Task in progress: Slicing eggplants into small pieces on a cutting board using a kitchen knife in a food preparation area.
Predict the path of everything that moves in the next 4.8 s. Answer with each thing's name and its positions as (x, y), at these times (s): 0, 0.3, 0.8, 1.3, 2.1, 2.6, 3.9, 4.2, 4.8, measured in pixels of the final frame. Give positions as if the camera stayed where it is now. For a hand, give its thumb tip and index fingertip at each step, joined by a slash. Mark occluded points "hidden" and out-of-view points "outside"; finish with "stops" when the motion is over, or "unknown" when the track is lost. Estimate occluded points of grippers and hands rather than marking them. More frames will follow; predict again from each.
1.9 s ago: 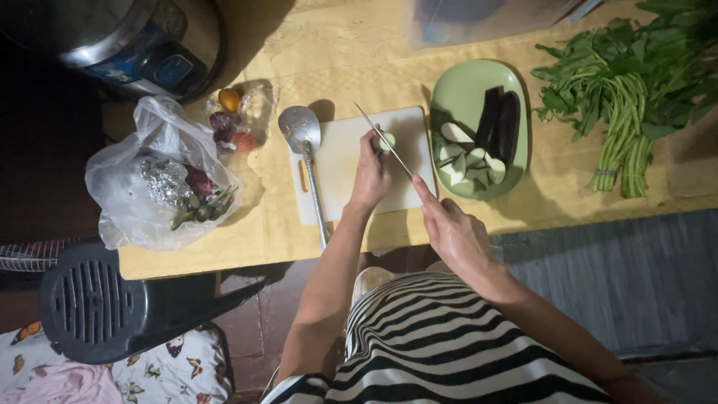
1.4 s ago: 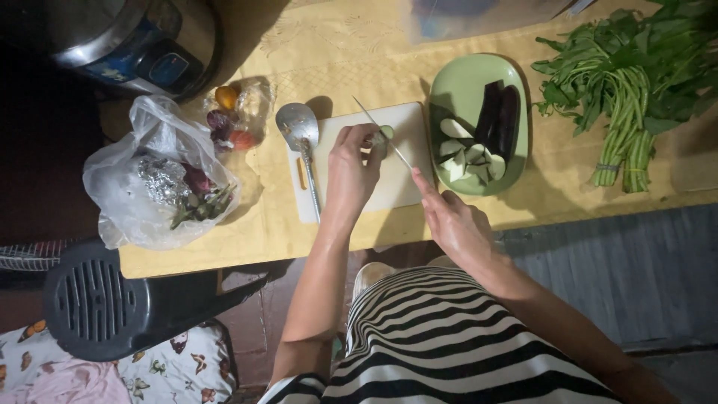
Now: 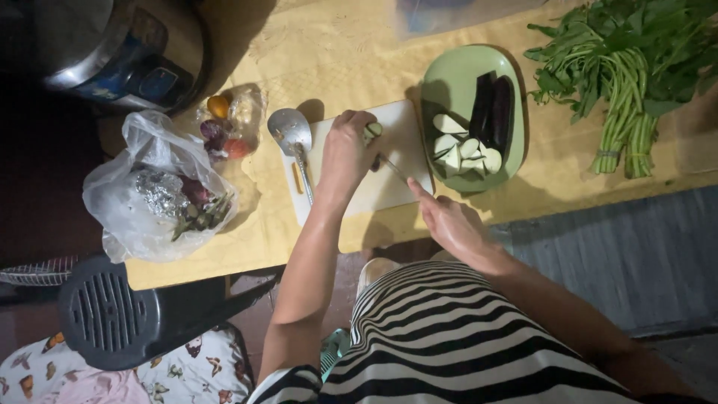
kitchen knife with blue handle: (396, 169) (399, 161) (393, 179) (398, 182) (414, 190) (452, 187) (407, 165) (405, 168) (389, 155)
long purple eggplant: (374, 139) (366, 135) (357, 154) (366, 163) (355, 174) (333, 170) stops
pale eggplant half: hidden hidden hidden (375, 143) (375, 143) (394, 152) (374, 153) (376, 154) (370, 155)
left hand: (378, 142)/(373, 124) (370, 137)/(359, 119) (348, 138)/(336, 125) (343, 132)/(332, 119) (333, 151)/(336, 128) (365, 143)/(369, 134) (380, 167)/(371, 155) stops
right hand: (429, 212)/(415, 187) (431, 207)/(413, 179) (425, 217)/(405, 192) (426, 221)/(410, 192) (448, 237)/(433, 207) (477, 240)/(468, 207) (431, 213)/(419, 181) (431, 217)/(419, 186) (414, 206)/(406, 175)

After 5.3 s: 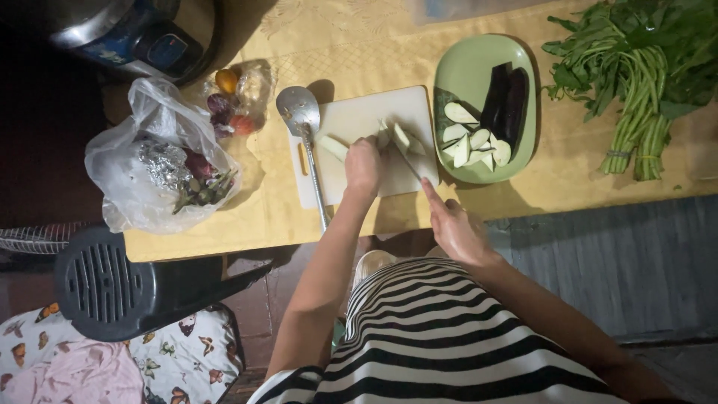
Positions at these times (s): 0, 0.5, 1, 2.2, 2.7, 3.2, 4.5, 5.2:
kitchen knife with blue handle: (408, 164) (401, 162) (460, 176) (537, 178) (445, 165) (400, 159) (389, 152) (392, 166)
long purple eggplant: (335, 147) (335, 147) (335, 147) (335, 147) (344, 162) (373, 158) stops
pale eggplant half: (384, 138) (391, 136) (415, 138) (511, 74) hidden hidden hidden hidden
left hand: (379, 152)/(376, 146) (379, 153)/(373, 149) (412, 146)/(390, 115) (481, 101)/(473, 82) (377, 190)/(336, 164) (373, 193)/(365, 173) (375, 184)/(368, 169) (375, 175)/(367, 161)
right hand: (432, 215)/(423, 184) (425, 205)/(416, 175) (469, 220)/(468, 188) (533, 227)/(545, 198) (467, 218)/(463, 187) (425, 209)/(412, 178) (414, 203)/(403, 170) (415, 218)/(405, 188)

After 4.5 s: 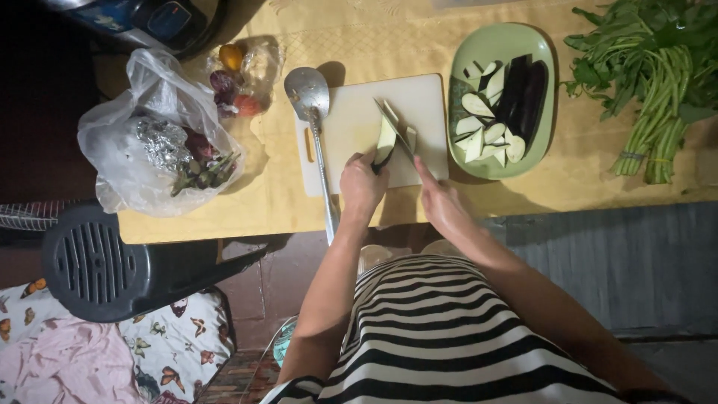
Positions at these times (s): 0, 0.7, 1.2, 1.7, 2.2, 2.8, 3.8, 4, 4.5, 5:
kitchen knife with blue handle: (403, 140) (405, 155) (401, 154) (415, 151) (423, 151) (421, 152) (383, 145) (395, 164) (411, 164) (410, 162)
long purple eggplant: (386, 140) (385, 142) (380, 141) (375, 140) (365, 135) (378, 142) (370, 143) (365, 141) (362, 143) (372, 144)
left hand: (385, 173)/(378, 156) (385, 163)/(377, 149) (386, 161)/(374, 147) (384, 158)/(372, 148) (364, 163)/(355, 138) (377, 161)/(371, 151) (378, 161)/(368, 150) (372, 157)/(361, 148) (350, 154)/(356, 135) (368, 155)/(362, 152)
right hand: (425, 194)/(416, 160) (426, 210)/(418, 179) (419, 204)/(411, 172) (437, 207)/(431, 173) (442, 203)/(438, 169) (442, 205)/(436, 171) (411, 197)/(401, 165) (418, 204)/(407, 173) (438, 211)/(429, 178) (438, 211)/(428, 179)

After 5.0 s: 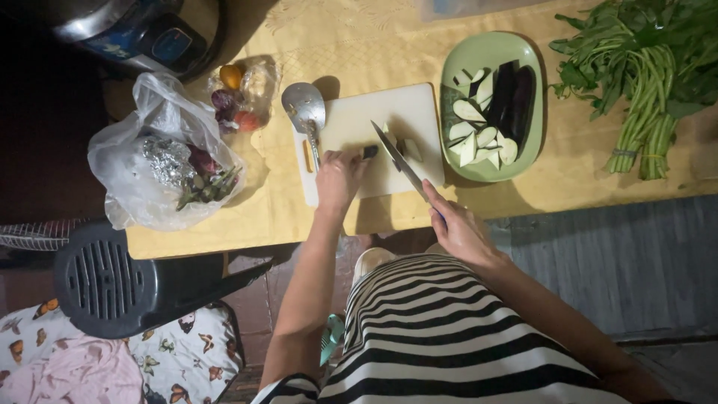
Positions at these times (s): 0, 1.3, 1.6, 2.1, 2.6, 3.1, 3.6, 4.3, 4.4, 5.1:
kitchen knife with blue handle: (404, 167) (402, 172) (395, 178) (378, 157) (404, 189) (409, 205) (422, 188) (467, 172) (461, 170) (454, 167)
long purple eggplant: (368, 153) (363, 149) (367, 147) (365, 147) (390, 144) stops
small dark eggplant tip: hidden hidden hidden hidden (380, 169) (368, 180) (334, 158) (286, 128) (286, 128) (227, 147)
left hand: (365, 163)/(359, 160) (366, 164)/(356, 151) (369, 161)/(359, 151) (367, 160)/(358, 149) (367, 161)/(358, 151) (374, 182)/(368, 173) (201, 165)/(181, 161) (268, 165)/(255, 150) (277, 156)/(270, 140) (240, 151)/(233, 143)
right hand: (434, 214)/(423, 183) (430, 224)/(418, 193) (424, 224)/(411, 195) (405, 206)/(395, 176) (436, 233)/(420, 206) (442, 239)/(428, 215) (450, 234)/(444, 208) (482, 228)/(487, 197) (479, 225)/(483, 196) (472, 224)/(476, 195)

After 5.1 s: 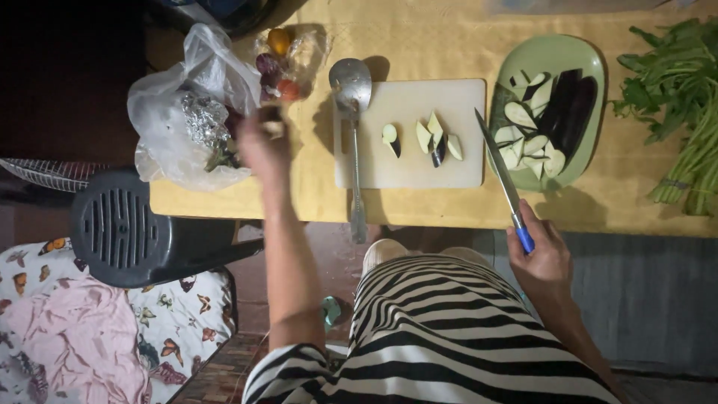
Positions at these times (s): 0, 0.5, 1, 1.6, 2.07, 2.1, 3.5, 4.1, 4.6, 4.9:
kitchen knife with blue handle: (500, 172) (502, 177) (489, 195) (467, 193) (475, 183) (481, 182) (661, 193) (630, 185) (486, 165) (467, 164)
long purple eggplant: (431, 137) (431, 137) (438, 138) (441, 133) (445, 127) (452, 124) hidden hidden hidden hidden
long dark purple eggplant: (579, 114) (579, 114) (579, 114) (579, 114) (579, 114) (579, 114) (588, 116) (516, 31) (410, 145) (419, 131)
left hand: (279, 121)/(273, 111) (361, 169)/(352, 144) (461, 149)/(427, 113) (457, 139)/(439, 119) (459, 125)/(447, 112) (469, 122)/(457, 108) (594, 144)/(556, 123) (526, 57)/(505, 47) (405, 166)/(396, 139) (421, 141)/(404, 120)
right hand: (508, 233)/(519, 204) (507, 230)/(517, 200) (496, 241)/(498, 212) (468, 234)/(472, 203) (476, 230)/(480, 198) (481, 228)/(487, 195) (631, 244)/(663, 217) (609, 240)/(632, 212) (498, 218)/(499, 187) (480, 217)/(486, 183)

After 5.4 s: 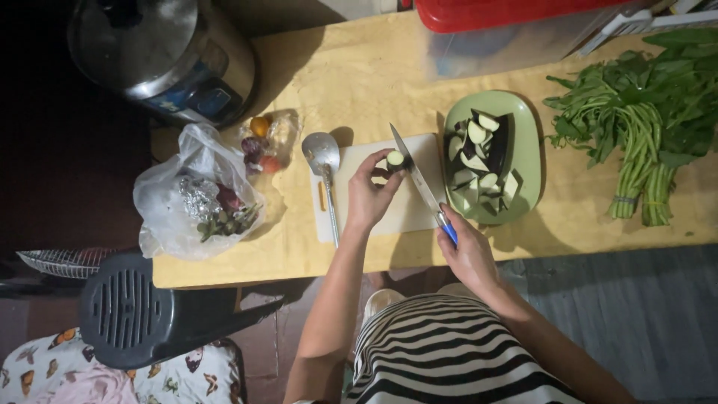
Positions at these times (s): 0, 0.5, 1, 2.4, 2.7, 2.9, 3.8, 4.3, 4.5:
kitchen knife with blue handle: (421, 183) (414, 185) (413, 181) (407, 164) (406, 162) (411, 165) (409, 166) (404, 173) (405, 173)
left hand: (402, 174)/(391, 154) (391, 168)/(378, 149) (376, 152)/(372, 156) (390, 149)/(386, 157) (391, 151)/(386, 157) (396, 155)/(389, 159) (393, 156)/(388, 161) (385, 155)/(383, 161) (385, 154)/(383, 160)
right hand: (439, 233)/(442, 206) (434, 233)/(436, 207) (434, 230)/(435, 204) (436, 223)/(425, 194) (439, 222)/(428, 195) (442, 227)/(431, 192) (445, 229)/(435, 193) (432, 233)/(424, 202) (432, 231)/(424, 202)

